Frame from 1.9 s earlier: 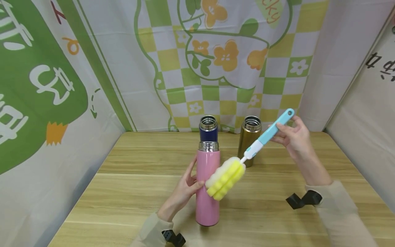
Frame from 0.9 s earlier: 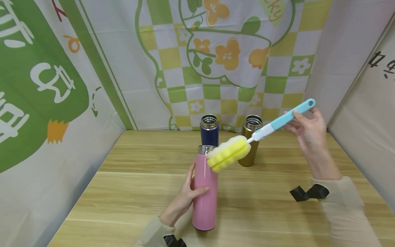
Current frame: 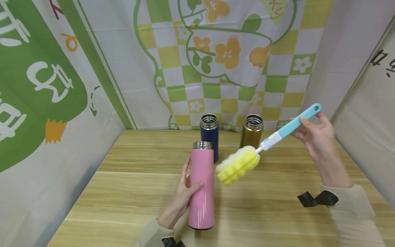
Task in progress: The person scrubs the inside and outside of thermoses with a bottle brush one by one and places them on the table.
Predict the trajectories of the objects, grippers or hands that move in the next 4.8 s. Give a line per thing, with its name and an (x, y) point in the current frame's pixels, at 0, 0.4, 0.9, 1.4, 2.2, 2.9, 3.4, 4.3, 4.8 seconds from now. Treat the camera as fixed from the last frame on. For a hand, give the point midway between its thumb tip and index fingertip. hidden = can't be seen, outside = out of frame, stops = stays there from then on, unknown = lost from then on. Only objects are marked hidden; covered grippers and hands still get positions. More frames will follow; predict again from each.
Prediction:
yellow sponge bottle brush with teal handle: (267, 145) (265, 139) (259, 131) (255, 140) (243, 175) (247, 157) (254, 143) (264, 142) (265, 145)
left hand: (191, 167) (191, 167) (194, 170) (194, 169) (192, 165) (195, 171) (195, 173) (193, 175) (190, 170)
right hand: (295, 115) (295, 110) (288, 100) (281, 107) (258, 132) (269, 119) (283, 110) (294, 111) (294, 115)

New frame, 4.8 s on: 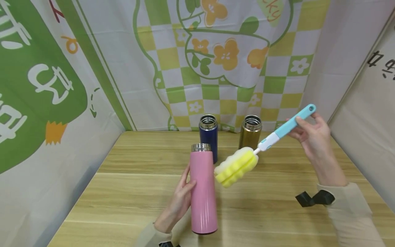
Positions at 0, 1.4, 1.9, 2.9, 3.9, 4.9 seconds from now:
pink thermos: (203, 189) (205, 189) (203, 183) (205, 188) (206, 197) (202, 191)
yellow sponge bottle brush with teal handle: (263, 145) (255, 136) (245, 160) (242, 164) (252, 139) (265, 140)
left hand: (189, 170) (192, 173) (189, 169) (192, 173) (194, 179) (188, 171)
right hand: (291, 115) (282, 103) (265, 119) (260, 121) (282, 108) (296, 114)

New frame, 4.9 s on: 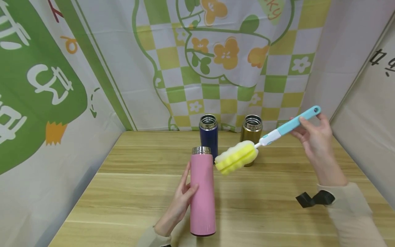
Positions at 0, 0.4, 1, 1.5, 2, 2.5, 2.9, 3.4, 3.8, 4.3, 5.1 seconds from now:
pink thermos: (202, 191) (200, 190) (202, 189) (204, 192) (205, 187) (203, 180) (202, 177) (204, 179) (205, 183) (205, 186) (201, 187)
yellow sponge bottle brush with teal handle: (265, 140) (264, 144) (264, 142) (258, 133) (253, 147) (247, 165) (245, 175) (243, 176) (247, 163) (252, 149) (261, 139)
right hand: (297, 114) (294, 117) (293, 114) (288, 106) (280, 114) (269, 125) (263, 132) (260, 132) (268, 124) (278, 116) (291, 113)

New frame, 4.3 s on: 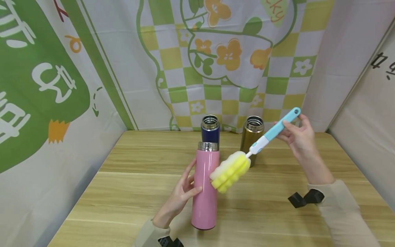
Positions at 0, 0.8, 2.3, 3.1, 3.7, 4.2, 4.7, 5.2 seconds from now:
pink thermos: (206, 186) (203, 187) (185, 157) (186, 154) stops
yellow sponge bottle brush with teal handle: (254, 150) (263, 140) (256, 167) (247, 166) (238, 172) (252, 165) (251, 163) (239, 169)
left hand: (194, 172) (191, 172) (169, 149) stops
right hand: (280, 117) (293, 114) (281, 137) (272, 142) (264, 145) (277, 141) (276, 141) (264, 146)

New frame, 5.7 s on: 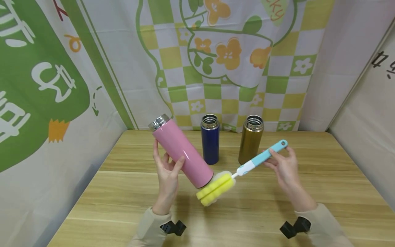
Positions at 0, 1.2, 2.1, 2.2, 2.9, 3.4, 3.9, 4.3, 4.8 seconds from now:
pink thermos: (181, 152) (168, 146) (161, 146) (161, 146) (160, 150) stops
yellow sponge bottle brush with teal handle: (241, 171) (279, 168) (282, 169) (282, 169) (281, 170) (280, 169) stops
left hand: (166, 148) (160, 143) (155, 142) (154, 142) (153, 149) (149, 152) (172, 154) (190, 149) (198, 140)
right hand: (268, 146) (306, 145) stops

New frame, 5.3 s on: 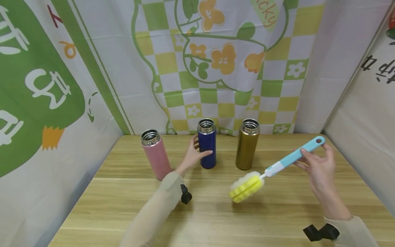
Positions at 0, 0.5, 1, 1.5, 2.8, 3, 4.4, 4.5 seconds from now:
blue thermos: (207, 143) (207, 143) (207, 150) (207, 163) (217, 183) (220, 184) (218, 190) (218, 190)
yellow sponge bottle brush with teal handle: (275, 169) (274, 169) (279, 166) (285, 159) (286, 124) (283, 124) (247, 116) (244, 115)
left hand: (199, 141) (202, 140) (201, 146) (202, 159) (212, 180) (215, 180) stops
right hand: (300, 145) (299, 145) (309, 144) (316, 137) (325, 96) (321, 94) (264, 65) (258, 65)

